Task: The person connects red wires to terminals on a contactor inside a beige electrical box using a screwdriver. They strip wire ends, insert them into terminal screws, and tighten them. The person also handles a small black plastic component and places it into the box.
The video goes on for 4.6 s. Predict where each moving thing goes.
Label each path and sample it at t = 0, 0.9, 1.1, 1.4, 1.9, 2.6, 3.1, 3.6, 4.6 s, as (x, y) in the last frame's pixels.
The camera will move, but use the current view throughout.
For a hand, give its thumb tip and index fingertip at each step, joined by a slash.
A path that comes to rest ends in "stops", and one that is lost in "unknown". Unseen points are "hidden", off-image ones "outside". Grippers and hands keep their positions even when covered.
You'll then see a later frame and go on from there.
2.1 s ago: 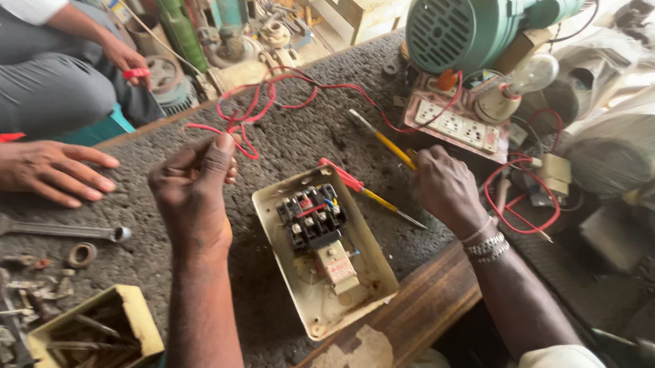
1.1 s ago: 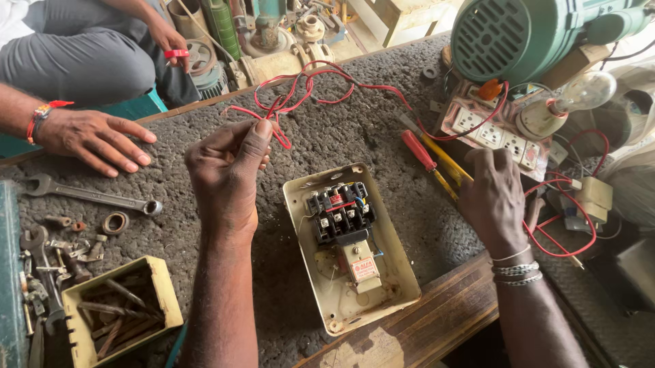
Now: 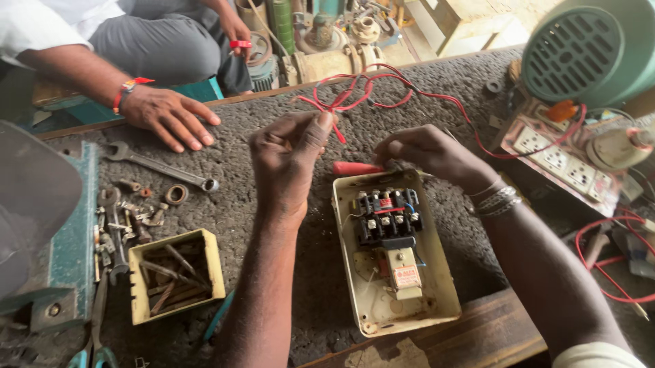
red-handled screwdriver: (375, 169) (340, 176) (327, 191) (327, 191) (327, 191) (327, 191) hidden hidden hidden
left hand: (327, 119)/(331, 119) (324, 114)/(328, 117) (325, 116)/(329, 116) (323, 115)/(328, 118) (317, 120)/(321, 122) (323, 123)/(327, 124) (328, 127)/(330, 135) (353, 134)/(353, 137) (353, 171)/(352, 183)
right hand: (391, 156)/(376, 153) (389, 182)/(367, 174) (392, 182)/(367, 176) (396, 182)/(375, 182) (389, 187)/(389, 183) (431, 281)/(413, 247) (404, 158)/(403, 150) (361, 156)/(366, 146) (426, 162)/(424, 160)

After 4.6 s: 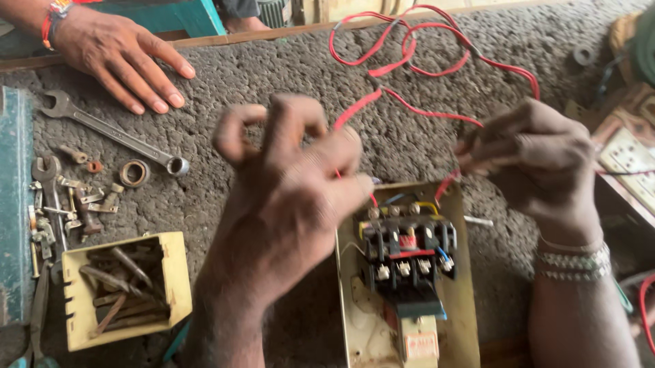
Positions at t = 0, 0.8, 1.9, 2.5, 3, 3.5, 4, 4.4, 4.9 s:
left hand: (369, 177)/(366, 195) (357, 211)/(351, 212) (373, 204)/(363, 218) (368, 215)/(358, 218) (378, 216)/(381, 226) (364, 216)/(360, 225) (364, 224)/(352, 232) (366, 227)/(353, 235) (368, 235)/(357, 238)
right hand: (473, 167)/(472, 167) (457, 197)/(452, 181) (480, 264)/(442, 230) (471, 259)/(440, 238) (473, 259)/(437, 241) (476, 259)/(437, 236) (483, 259)/(443, 229) (492, 262)/(446, 228) (486, 268)/(442, 228)

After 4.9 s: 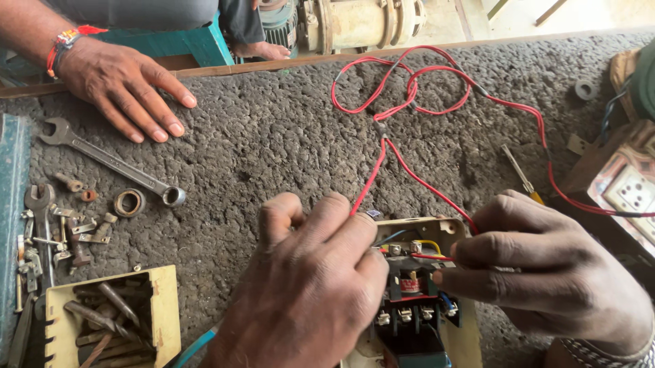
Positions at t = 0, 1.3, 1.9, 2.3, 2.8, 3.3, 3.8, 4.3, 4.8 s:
red twin test wire: (406, 103) (411, 110) (400, 131) (391, 144) (388, 144) (403, 166) (411, 177) (412, 179) (417, 184)
left hand: (369, 279)/(357, 281) (359, 260)/(347, 273) (366, 251)/(368, 261) (365, 248)/(387, 263) (382, 270)/(394, 290) (385, 285)/(395, 299) (379, 283)/(397, 293) (365, 270)/(392, 291) (363, 267)/(395, 286)
right hand: (495, 318)/(447, 274) (469, 296)/(439, 271) (470, 294)/(445, 285) (477, 291)/(442, 284) (471, 292)/(440, 284) (476, 294)/(441, 281) (470, 295)/(439, 284) (469, 297)/(436, 284) (482, 305)/(439, 286)

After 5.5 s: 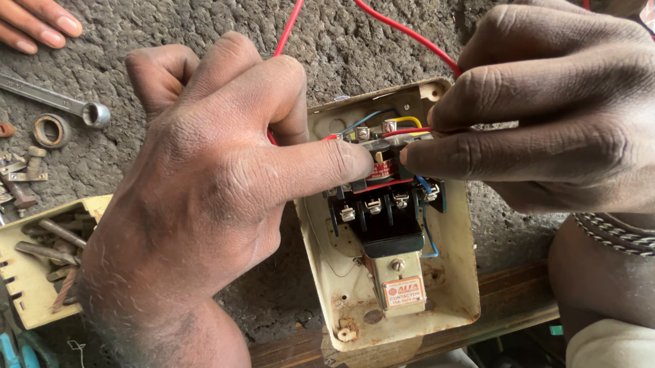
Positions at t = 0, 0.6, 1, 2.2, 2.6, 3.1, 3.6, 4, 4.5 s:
red twin test wire: (394, 25) (402, 28) stops
left hand: (315, 156)/(361, 174) (312, 161)/(358, 177) (309, 161)/(355, 179) (315, 150)/(368, 159) (308, 155)/(367, 158) (312, 160)/(367, 163) (317, 160)/(365, 173) (326, 161)/(370, 178) (319, 167)/(364, 181)
right hand: (459, 172)/(413, 157) (445, 161)/(410, 158) (437, 158)/(407, 159) (432, 171)/(414, 165) (463, 173)/(408, 156) (464, 165)/(408, 154) (461, 169)/(406, 153) (457, 159)/(408, 154) (458, 161)/(409, 155)

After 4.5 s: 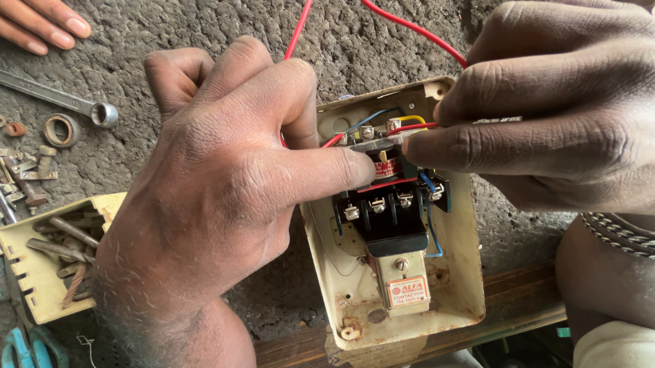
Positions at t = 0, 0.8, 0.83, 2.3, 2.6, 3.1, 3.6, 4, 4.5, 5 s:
red twin test wire: (409, 25) (408, 24) (408, 24) (371, 1) (371, 3) (375, 6) (377, 7) stops
left hand: (323, 165)/(369, 179) (322, 146)/(374, 160) (323, 145)/(375, 160) (336, 138)/(369, 163) (335, 143)/(370, 164) (329, 145)/(364, 171) (333, 144)/(368, 169) (334, 141)/(368, 167) (339, 155)/(367, 174) (342, 154)/(370, 175)
right hand: (463, 159)/(413, 152) (453, 160)/(413, 155) (452, 159)/(414, 156) (476, 171)/(424, 153) (470, 165)/(420, 155) (464, 162)/(413, 150) (457, 155)/(416, 150) stops

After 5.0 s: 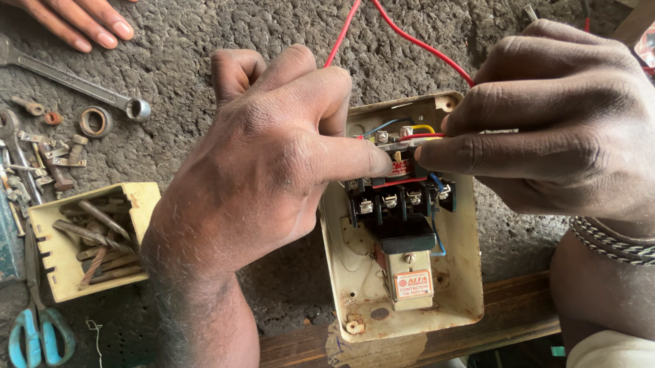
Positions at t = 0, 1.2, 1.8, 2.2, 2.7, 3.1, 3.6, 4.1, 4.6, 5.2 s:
red twin test wire: (401, 34) (396, 31) (402, 32) outside outside outside outside outside stops
left hand: (360, 156)/(384, 176) (358, 148)/(382, 168) (371, 146)/(386, 169) (380, 132)/(397, 157) (368, 126)/(400, 149) (364, 123)/(408, 135) (362, 127)/(406, 136) (371, 128)/(406, 131) (366, 129)/(405, 131) (367, 141)/(389, 166)
right hand: (460, 168)/(424, 156) (463, 165)/(422, 154) (457, 154)/(429, 152) (455, 150)/(436, 148) (468, 138)/(443, 142) (467, 141)/(440, 142) (463, 146)/(438, 144) (458, 151)/(437, 148) (448, 150)/(434, 147) (454, 150)/(433, 146)

